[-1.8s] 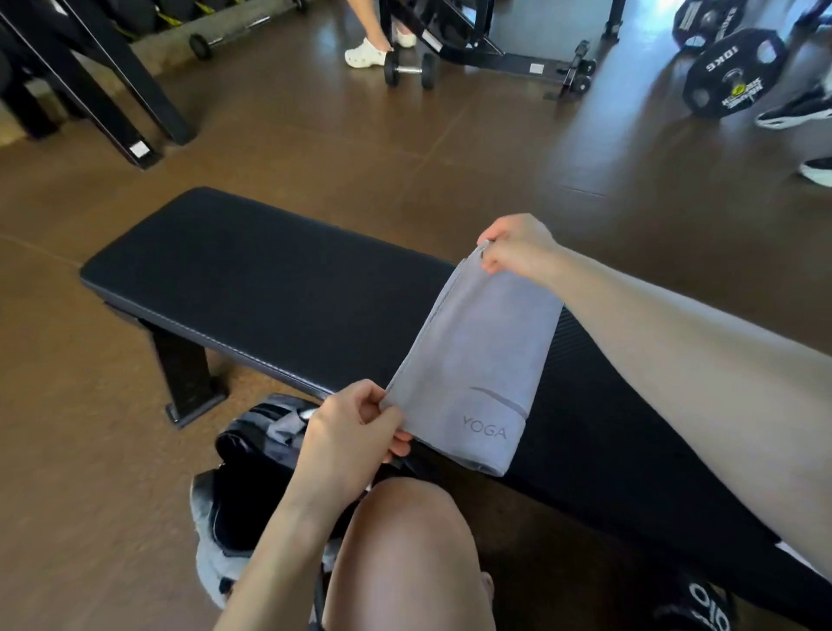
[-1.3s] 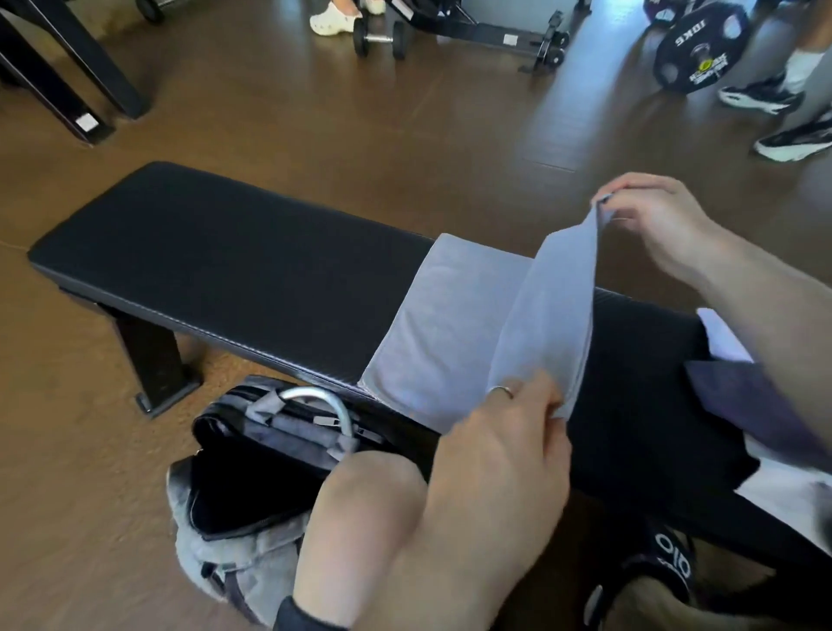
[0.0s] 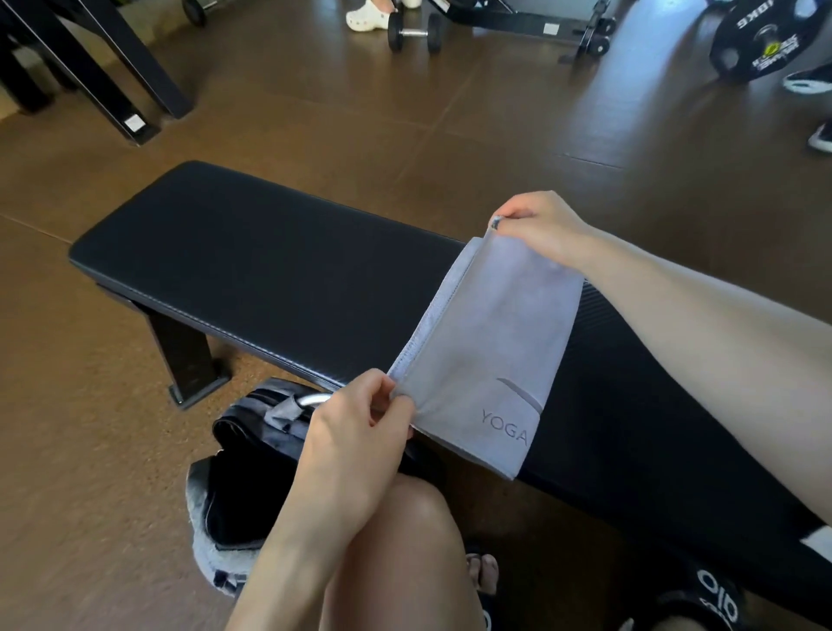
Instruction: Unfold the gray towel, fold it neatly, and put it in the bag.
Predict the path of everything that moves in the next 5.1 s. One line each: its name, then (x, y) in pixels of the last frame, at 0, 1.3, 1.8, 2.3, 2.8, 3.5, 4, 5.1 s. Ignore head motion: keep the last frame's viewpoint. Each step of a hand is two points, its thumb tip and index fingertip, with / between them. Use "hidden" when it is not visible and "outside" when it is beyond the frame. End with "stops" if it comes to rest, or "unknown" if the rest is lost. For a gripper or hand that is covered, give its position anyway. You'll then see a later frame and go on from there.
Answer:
gray towel: (491, 349) (478, 351) (472, 352) (487, 338) (498, 342) (531, 356) (524, 362) (540, 358)
left hand: (401, 397)/(403, 416) (377, 404)/(382, 421) (381, 392)/(365, 393) (387, 376)/(374, 381) (413, 397)/(404, 409) (526, 387)/(525, 330) (504, 302)/(484, 258) (495, 459)/(523, 429)
right hand: (502, 225)/(491, 228) (484, 227)/(477, 233) (477, 241)/(477, 242) (465, 405)/(467, 372) (517, 440)/(500, 429) (551, 420)/(553, 356) (532, 320)/(546, 277) (578, 511)/(562, 423)

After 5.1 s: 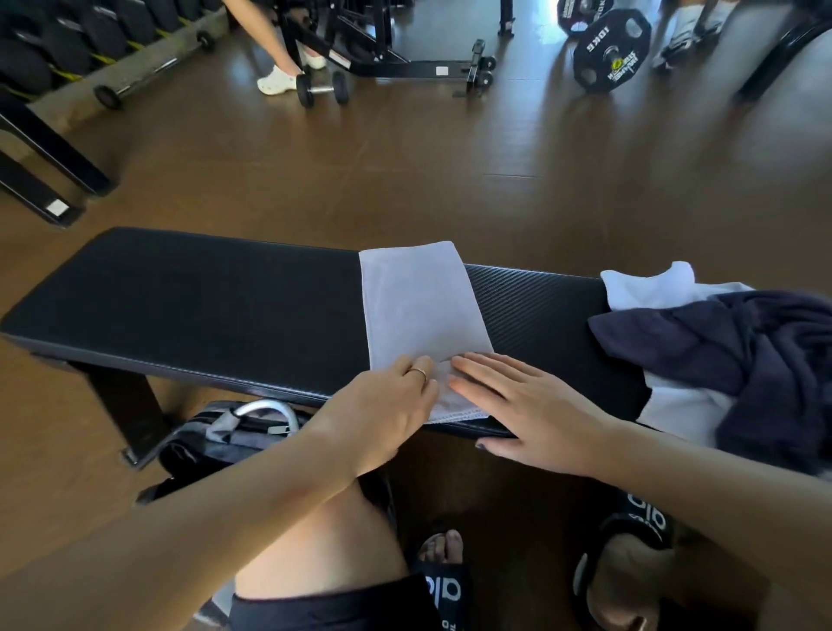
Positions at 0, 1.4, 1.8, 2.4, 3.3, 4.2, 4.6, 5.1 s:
gray towel: (424, 325) (426, 315) (424, 315) (426, 315) (433, 332) (430, 330) (428, 325) (433, 340)
left hand: (402, 414)/(422, 385) (381, 333)/(391, 333) (387, 342)/(391, 330) (418, 392)/(411, 356) (381, 342)/(389, 344) (390, 361)/(411, 341) (412, 377)/(405, 337) (382, 342)/(389, 342)
right hand: (478, 441)/(451, 373) (477, 320)/(490, 332) (477, 328)/(485, 321) (481, 373)/(468, 345) (481, 310)/(486, 319) (476, 313)/(487, 316) (481, 360)/(462, 322) (469, 316)/(475, 316)

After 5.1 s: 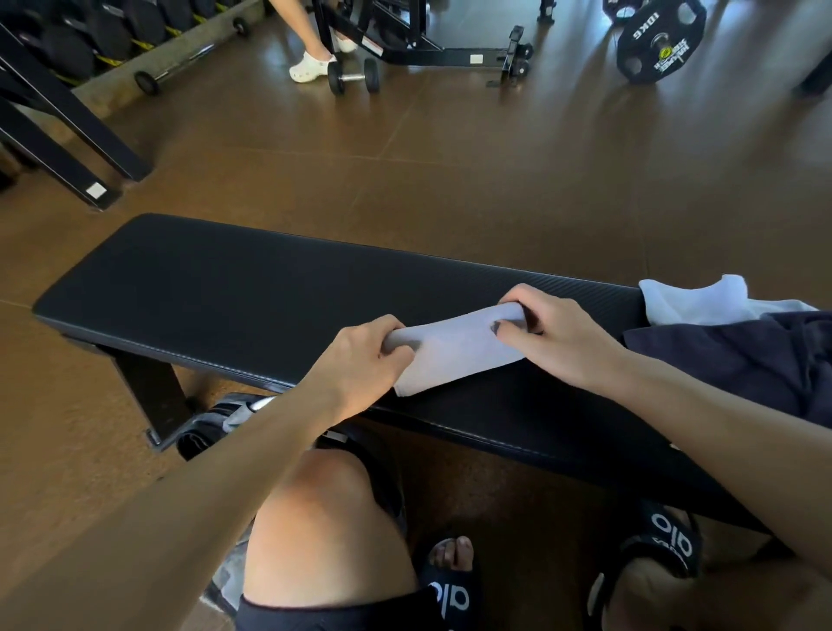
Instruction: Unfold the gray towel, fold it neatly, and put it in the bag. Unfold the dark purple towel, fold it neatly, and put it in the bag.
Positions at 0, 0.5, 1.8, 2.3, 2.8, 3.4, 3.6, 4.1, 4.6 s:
gray towel: (455, 347) (451, 340) (354, 414) (223, 462) (209, 435) hidden hidden hidden hidden
dark purple towel: (747, 362) (747, 362) (747, 362) (747, 362) (747, 362) (747, 362) (747, 362) (747, 362) outside
left hand: (401, 347)/(409, 347) (403, 337)/(391, 338) (306, 422)/(318, 408) (164, 467)/(203, 435) (165, 430)/(154, 383) (178, 505)/(170, 467) (185, 502)/(183, 464) (220, 411)/(224, 381) (540, 345)/(540, 318)
right hand: (494, 325)/(501, 325) (486, 308)/(492, 306) (404, 388)/(405, 364) (223, 490)/(247, 437) (204, 454)/(243, 440) (280, 501)/(288, 491) (285, 514)/(299, 496) (244, 473)/(257, 483) (643, 310)/(630, 306)

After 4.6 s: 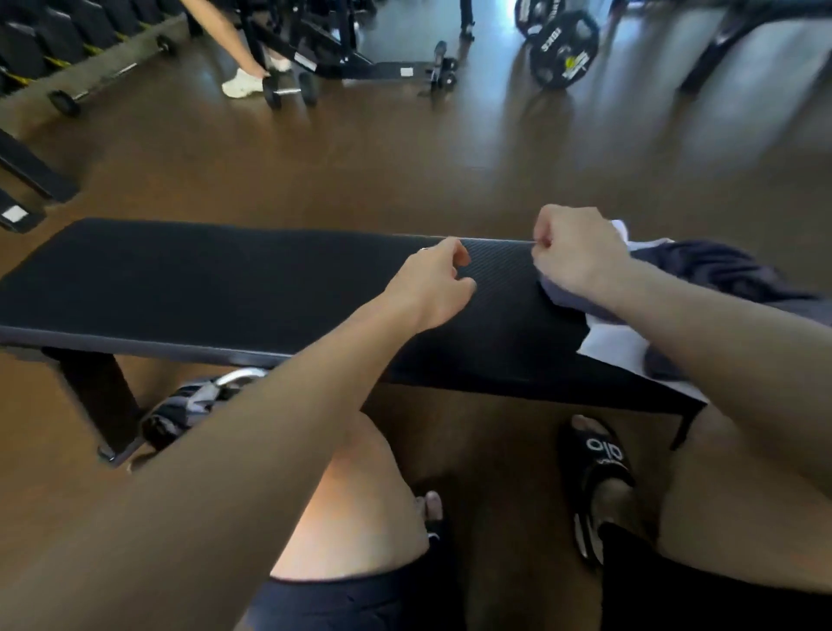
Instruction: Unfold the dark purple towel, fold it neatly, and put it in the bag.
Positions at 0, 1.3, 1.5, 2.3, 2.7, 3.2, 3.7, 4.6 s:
dark purple towel: (689, 286) (678, 257) (650, 216) (490, 307) (487, 303) (428, 294) (418, 296) (363, 307)
left hand: (467, 278)/(467, 259) (520, 168)/(528, 166) (462, 126)/(469, 120) (344, 254)/(308, 253) (321, 299)/(336, 277) (234, 311)/(232, 291) (337, 303)/(331, 269) (317, 312)/(294, 265)
right hand: (546, 245)/(537, 244) (653, 218)/(672, 220) (668, 182)/(683, 185) (429, 292)/(423, 274) (396, 305)/(397, 295) (332, 317)/(322, 287) (353, 313)/(346, 283) (346, 261)/(343, 259)

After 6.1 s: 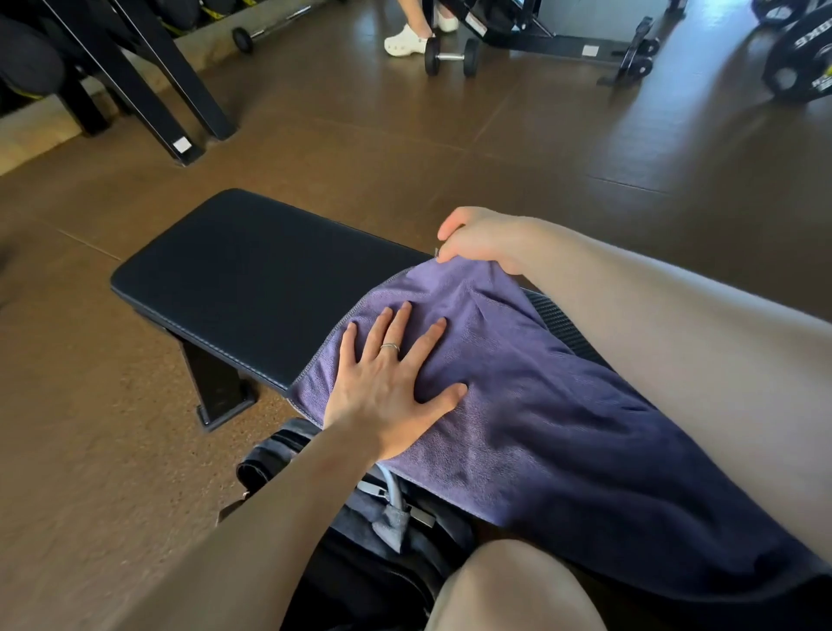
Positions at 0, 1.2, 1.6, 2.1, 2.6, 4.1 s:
dark purple towel: (533, 423) (523, 403) (544, 419) (548, 423) (548, 409) (573, 423)
left hand: (462, 383)/(442, 312) (458, 374)/(429, 312) (777, 577)/(737, 511) (663, 521)/(656, 519) (753, 522)/(722, 517) (631, 331)/(656, 297)
right hand: (442, 258)/(443, 256) (720, 409)/(718, 367) (747, 422)/(750, 399) (780, 509)/(753, 491) outside outside

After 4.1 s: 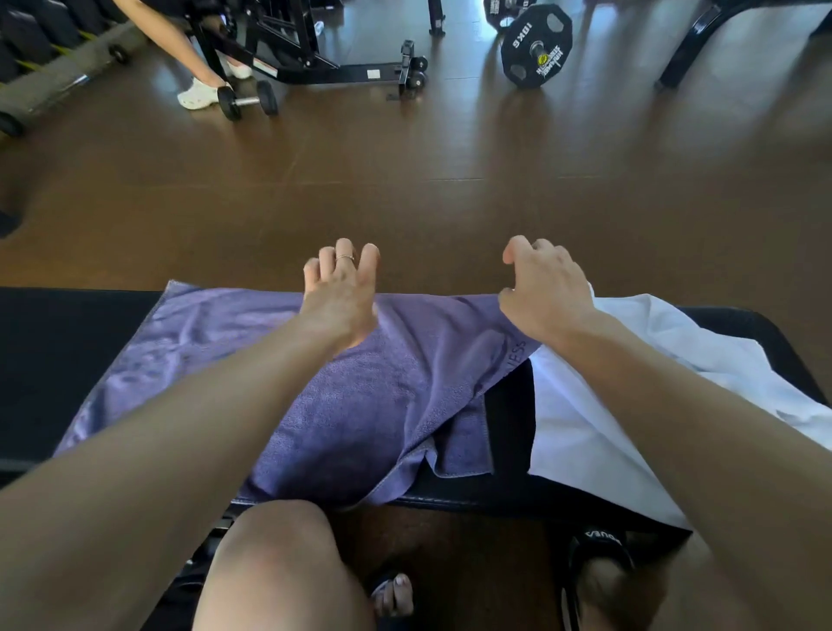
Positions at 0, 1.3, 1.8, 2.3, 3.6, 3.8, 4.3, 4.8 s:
dark purple towel: (325, 390) (335, 401) (351, 400) (307, 389) (266, 391) (266, 395) (271, 393) (271, 389)
left hand: (359, 303)/(367, 271) (384, 384)/(388, 338) (226, 344)/(218, 305) (147, 340)/(143, 310) (496, 521)/(511, 422) (496, 518)/(512, 423) (469, 519)/(484, 446) (472, 521)/(493, 488)
right hand: (514, 286)/(512, 259) (507, 327)/(507, 286) (288, 339)/(286, 300) (180, 334)/(185, 303) (433, 309)/(432, 291) (454, 303)/(471, 303) (478, 299)/(476, 272) (487, 297)/(483, 269)

